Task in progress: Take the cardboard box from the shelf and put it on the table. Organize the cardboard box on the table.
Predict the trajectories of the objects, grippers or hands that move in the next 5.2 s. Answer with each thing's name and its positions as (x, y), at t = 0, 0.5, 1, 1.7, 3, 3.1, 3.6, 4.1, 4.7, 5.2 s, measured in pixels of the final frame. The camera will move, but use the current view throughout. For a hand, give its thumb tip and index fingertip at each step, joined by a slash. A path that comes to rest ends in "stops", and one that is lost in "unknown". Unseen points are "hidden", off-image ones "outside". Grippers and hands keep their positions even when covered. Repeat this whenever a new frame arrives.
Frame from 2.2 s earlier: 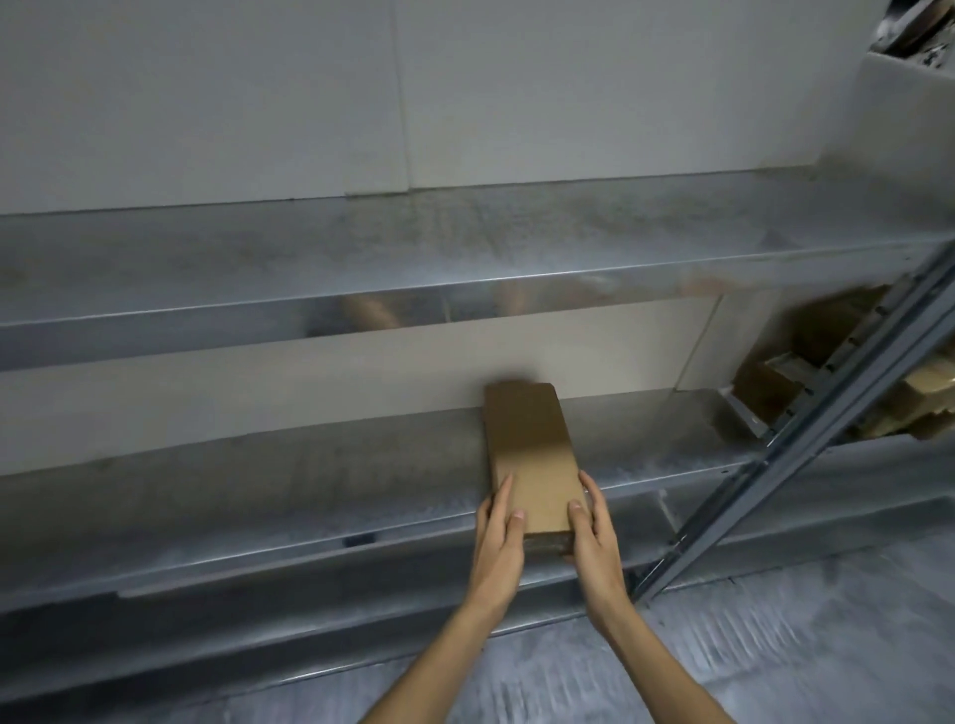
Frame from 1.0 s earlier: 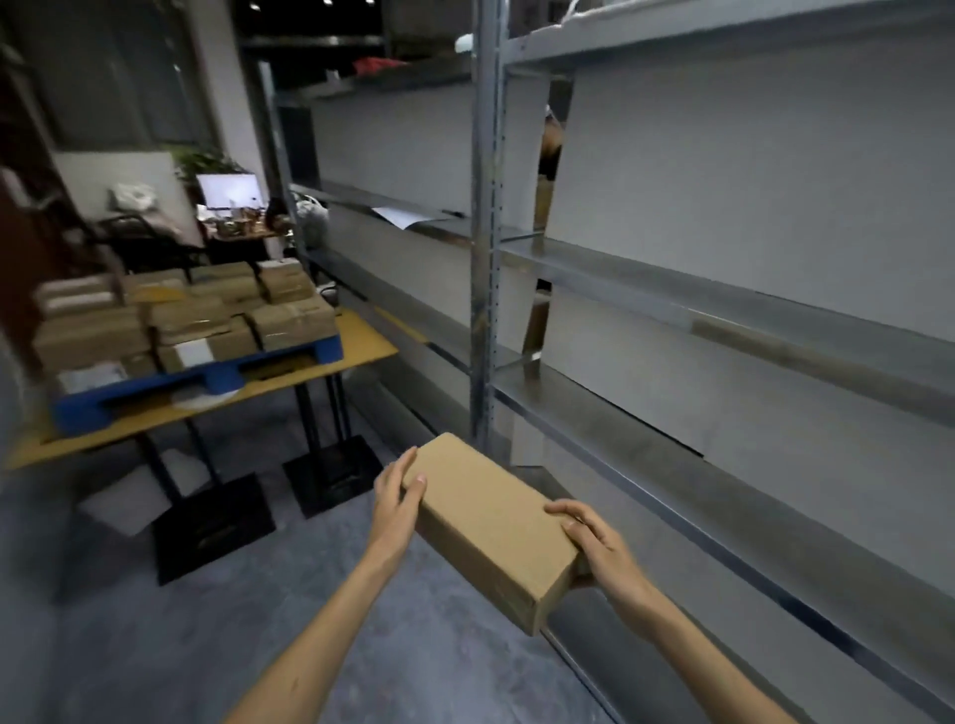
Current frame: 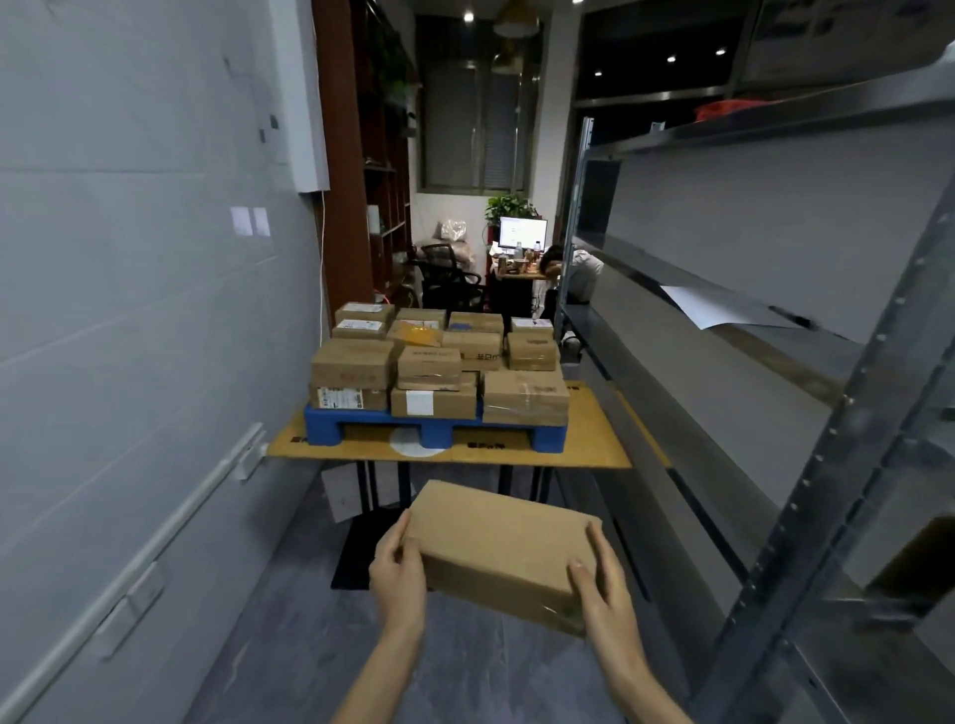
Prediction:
plain long cardboard box: (503, 552) (493, 428) (510, 383) (518, 366) stops
left hand: (408, 533)/(407, 510) (432, 419)/(428, 409) (466, 377)/(462, 367) (489, 359)/(481, 352) (470, 335)/(455, 330) (473, 334)/(458, 329) (484, 331)/(469, 326) (522, 341)/(507, 332) (505, 320)/(493, 316) (475, 318)/(464, 317)
right hand: (570, 553)/(587, 518) (544, 424)/(545, 406) (554, 379)/(553, 365) (557, 362)/(554, 352) (561, 337)/(563, 334) (555, 337)/(555, 335) (551, 338)/(552, 335) (553, 339)/(555, 341) (555, 328)/(560, 332) (544, 323)/(545, 322)

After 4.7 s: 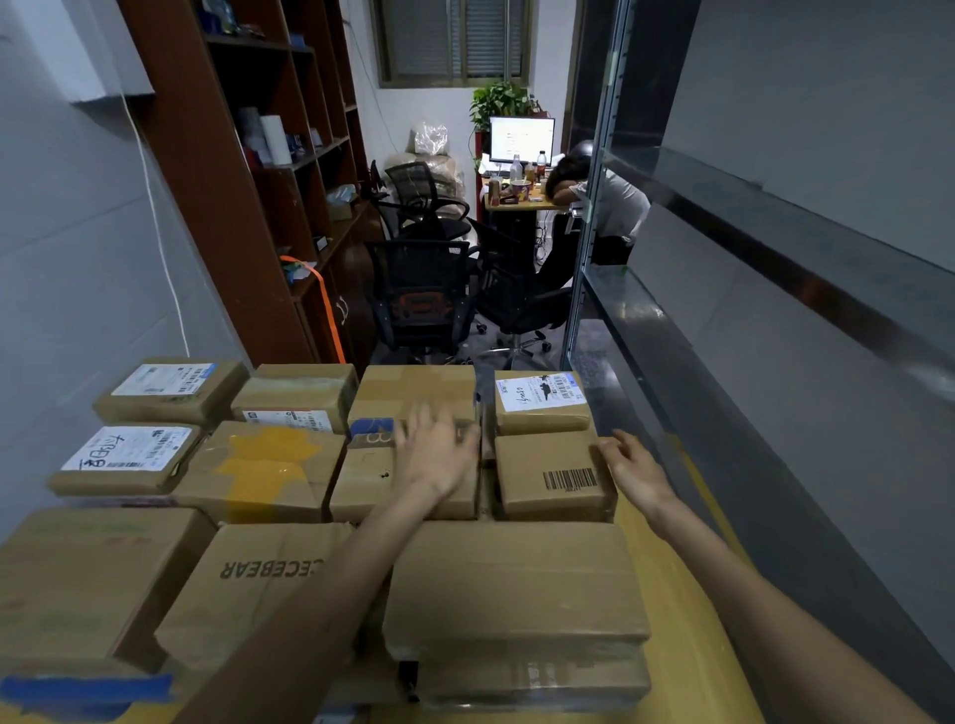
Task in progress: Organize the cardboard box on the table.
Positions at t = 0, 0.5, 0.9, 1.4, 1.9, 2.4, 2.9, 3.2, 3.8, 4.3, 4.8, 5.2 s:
left hand: (476, 425)/(451, 401) (410, 400)/(392, 388) (420, 399)/(398, 388) (248, 457)/(218, 437) (119, 454)/(99, 434) (105, 413)/(72, 399) (169, 391)/(153, 375) (182, 391)/(166, 376) (167, 416)/(148, 383) (53, 660)/(73, 557) (57, 662)/(59, 552) (244, 687)/(243, 560)
right hand: (601, 435)/(610, 427) (571, 405)/(572, 390) (572, 404)/(576, 388) (502, 417)/(509, 390) (426, 469)/(448, 435) (469, 423)/(492, 398) (546, 396)/(573, 382) (538, 410)/(560, 396) (488, 445)/(509, 414) (255, 641)/(280, 552) (257, 624)/(276, 548) (381, 619)/(427, 532)

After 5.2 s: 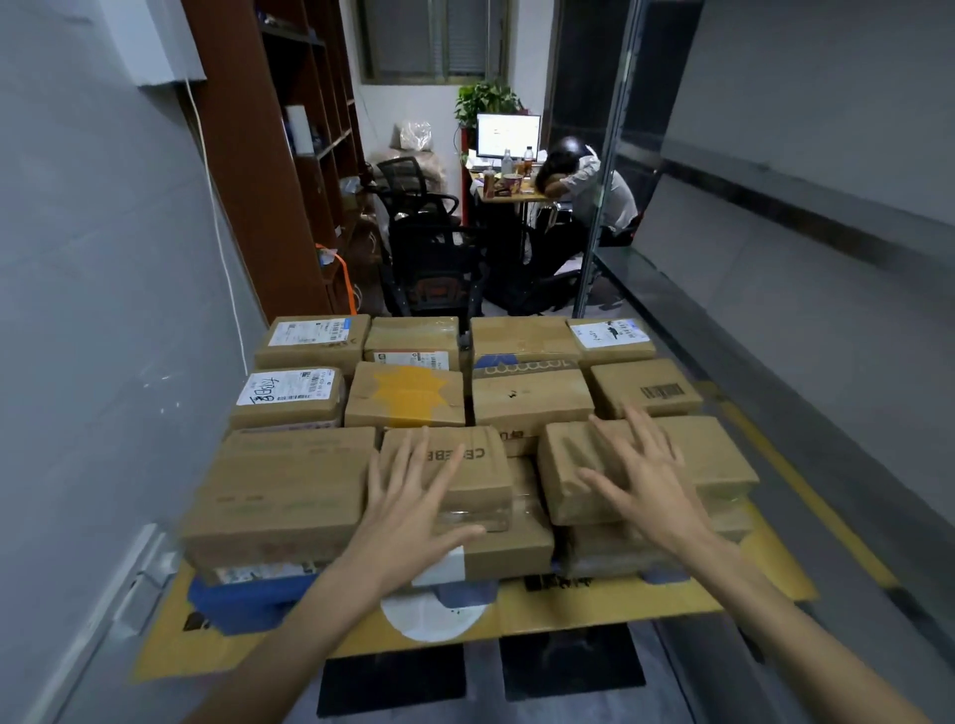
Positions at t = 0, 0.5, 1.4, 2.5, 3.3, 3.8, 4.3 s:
plain long cardboard box: (646, 466) (643, 467) (627, 461) stops
left hand: (482, 526)/(457, 440) (509, 499)/(474, 426) (481, 554)/(407, 512) (276, 525)/(224, 497) (176, 536)/(198, 525) (177, 539)/(192, 529) (193, 556)/(211, 545)
right hand: (582, 468)/(594, 413) (692, 499)/(706, 444) (684, 538)/(722, 479) (578, 542)/(617, 476) (321, 567)/(371, 507) (311, 550)/(341, 509) (315, 564)/(334, 527)

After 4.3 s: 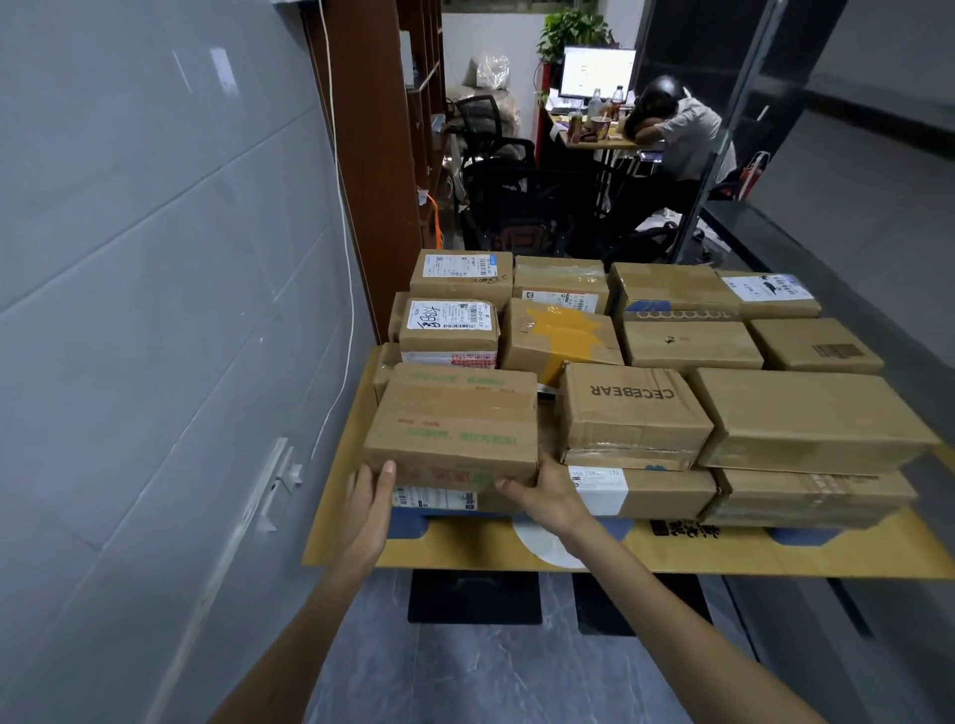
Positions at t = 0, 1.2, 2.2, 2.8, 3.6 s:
wide cardboard box with green and red print: (454, 425) (472, 415) stops
left hand: (391, 462)/(389, 457) (435, 425)/(404, 386) (633, 407)/(601, 374) (611, 382)/(571, 354) (448, 316)/(414, 303)
right hand: (499, 482)/(508, 452) (673, 443)/(694, 397) (815, 400)/(831, 378) (856, 367)/(878, 347) (814, 356)/(830, 344)

